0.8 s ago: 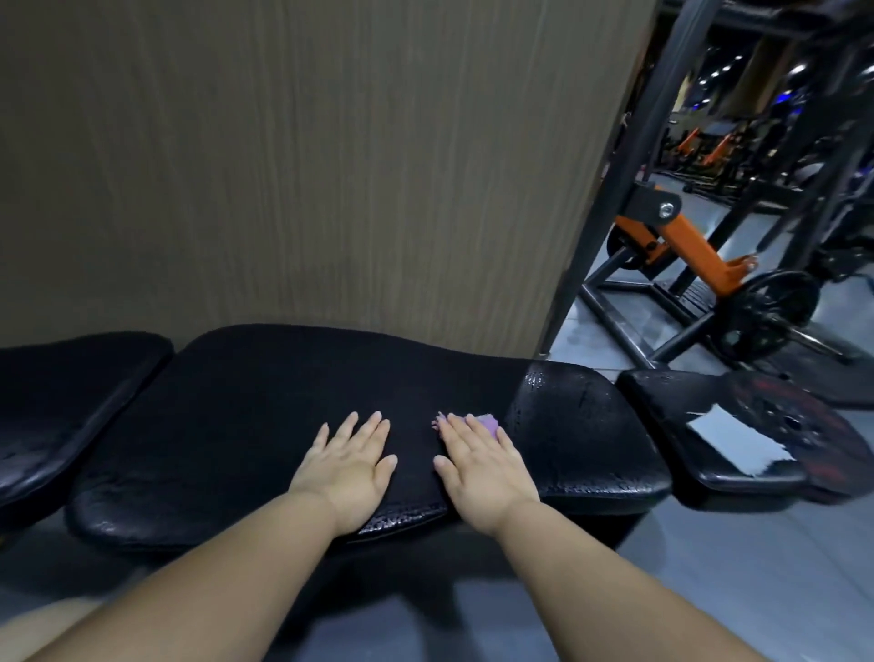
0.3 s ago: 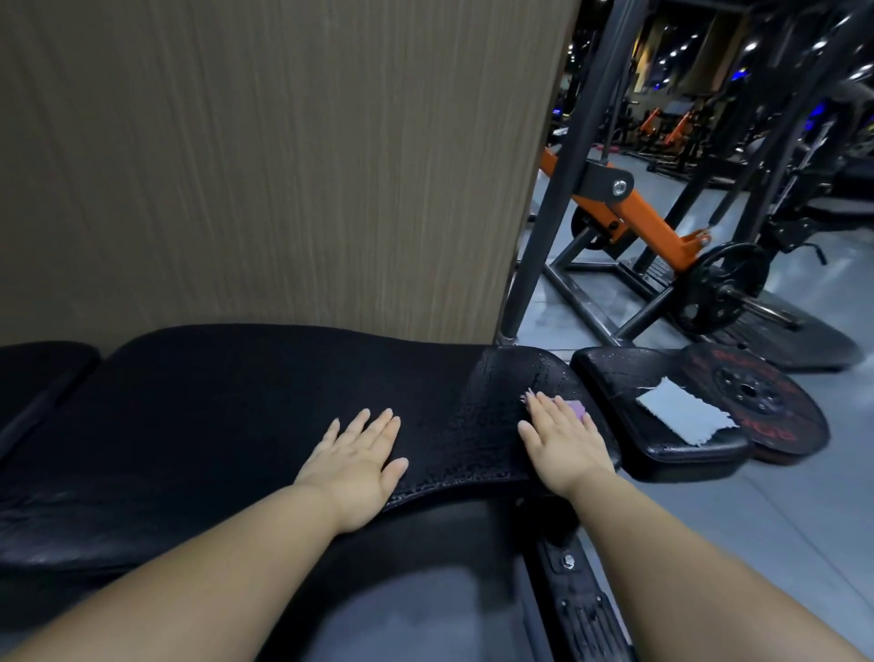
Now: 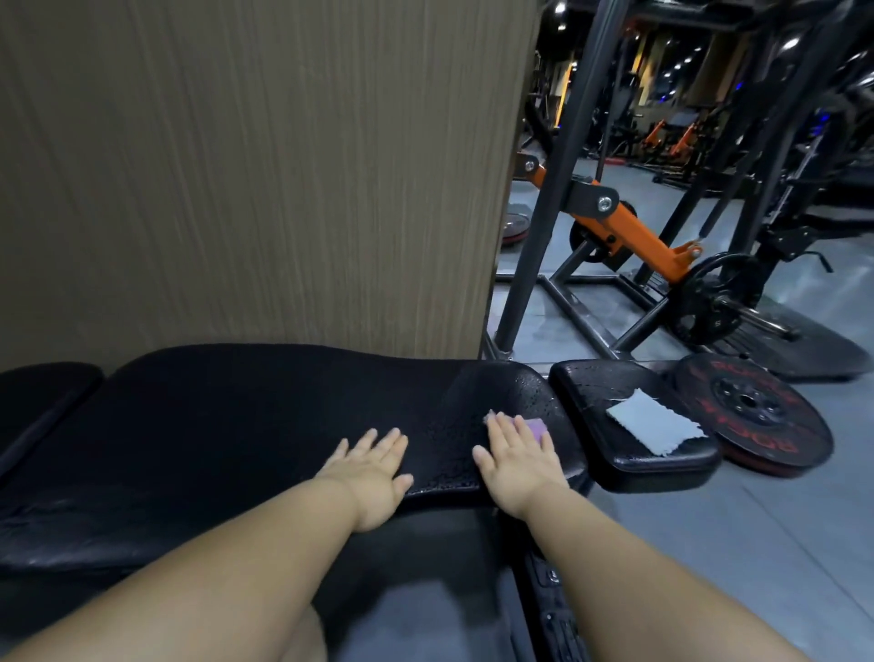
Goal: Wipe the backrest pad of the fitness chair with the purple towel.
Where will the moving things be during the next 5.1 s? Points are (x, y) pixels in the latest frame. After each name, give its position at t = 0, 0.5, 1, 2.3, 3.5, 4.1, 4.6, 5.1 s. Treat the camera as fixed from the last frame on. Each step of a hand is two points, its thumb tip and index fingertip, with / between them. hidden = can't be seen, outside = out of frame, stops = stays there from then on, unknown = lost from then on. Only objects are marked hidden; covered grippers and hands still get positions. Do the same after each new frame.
purple towel: (523, 430) (531, 410) (527, 410) (587, 376) (621, 409) (681, 457) outside outside
light blue cloth: (655, 422) (655, 422) (655, 422) (655, 422) (670, 414) (725, 456) (836, 618) outside
left hand: (406, 470)/(401, 430) (484, 443)/(491, 414) (475, 436)/(485, 407) (559, 405)/(554, 380) (565, 401)/(560, 379) (654, 439)/(642, 415) (806, 631)/(794, 637) outside
right hand: (479, 443)/(492, 410) (497, 419)/(505, 393) (512, 421)/(521, 405) (585, 388)/(583, 368) (633, 415)/(625, 401) (704, 467)/(745, 459) (849, 658)/(862, 625) outside

